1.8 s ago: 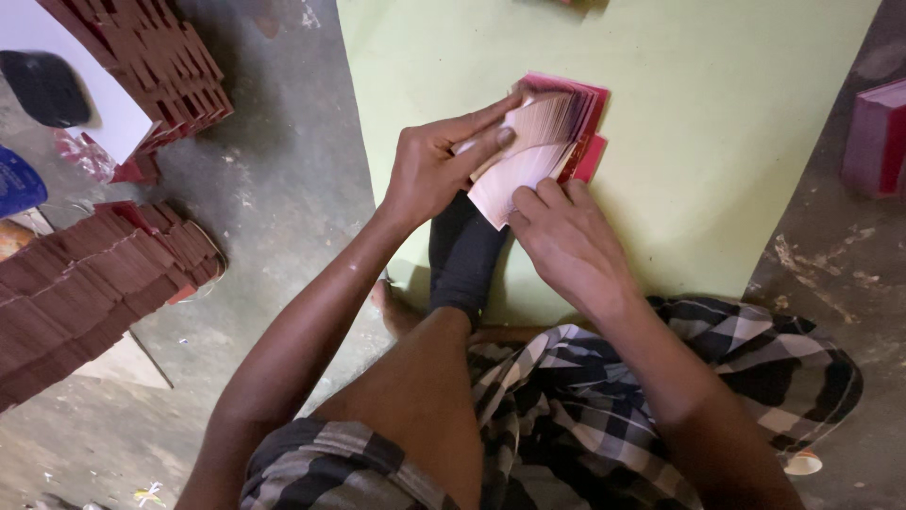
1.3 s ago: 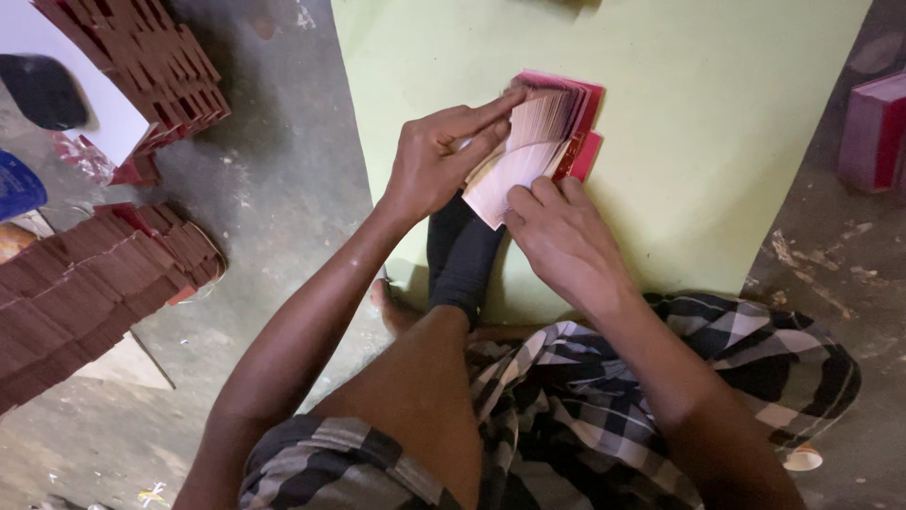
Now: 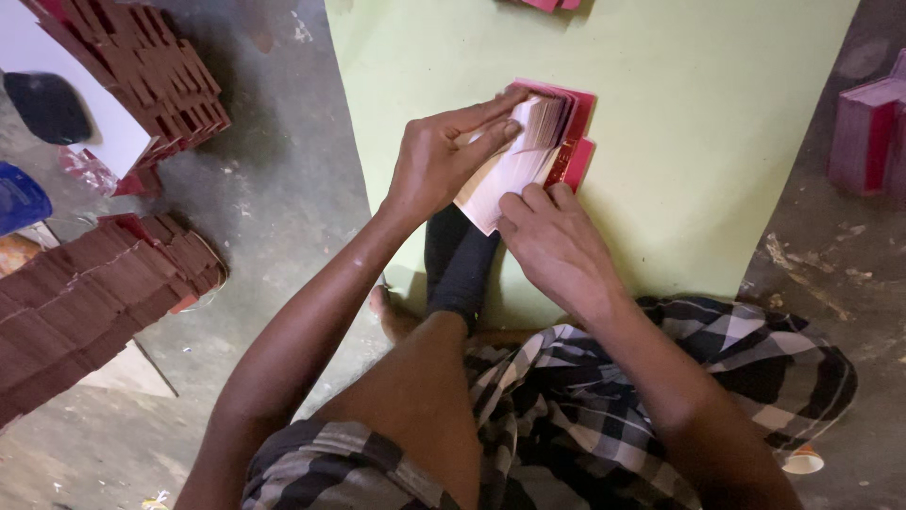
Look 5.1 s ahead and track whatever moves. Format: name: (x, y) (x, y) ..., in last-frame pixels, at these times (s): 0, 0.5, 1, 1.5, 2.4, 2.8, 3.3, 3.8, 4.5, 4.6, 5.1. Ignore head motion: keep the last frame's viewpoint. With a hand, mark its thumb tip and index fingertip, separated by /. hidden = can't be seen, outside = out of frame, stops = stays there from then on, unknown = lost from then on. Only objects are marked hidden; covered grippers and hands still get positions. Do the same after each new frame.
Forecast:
left hand: (515, 129)/(520, 85) (516, 131)/(523, 91) (522, 134)/(524, 92) (519, 220)/(533, 191) (484, 136)/(478, 84) (514, 218)/(542, 177) (502, 151)/(477, 72) (483, 169)/(467, 93) (486, 153)/(491, 125) (488, 154)/(491, 110) (489, 150)/(493, 103)
right hand: (513, 237)/(512, 231) (513, 238)/(509, 232) (512, 240)/(507, 226) (546, 223)/(553, 227) (528, 236)/(525, 230) (531, 227)/(532, 233) (524, 237)/(518, 226) (528, 237)/(524, 233) (526, 237)/(519, 227) stops

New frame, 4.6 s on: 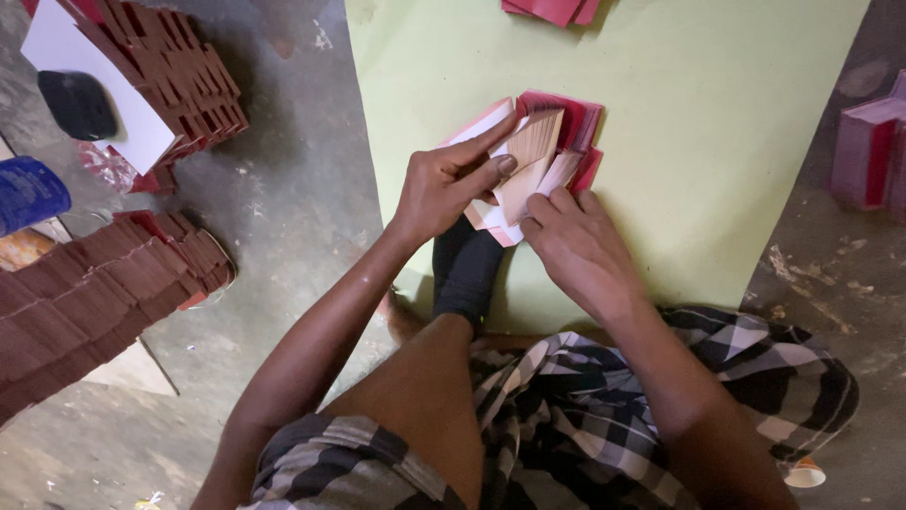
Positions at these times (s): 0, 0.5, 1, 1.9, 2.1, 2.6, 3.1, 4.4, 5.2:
left hand: (503, 159)/(508, 117) (505, 155)/(510, 110) (509, 151)/(513, 108) (521, 145)/(527, 104) (517, 144)/(527, 106) (526, 143)/(527, 106) (528, 143)/(532, 98) (543, 150)/(529, 130) (531, 134)/(526, 121)

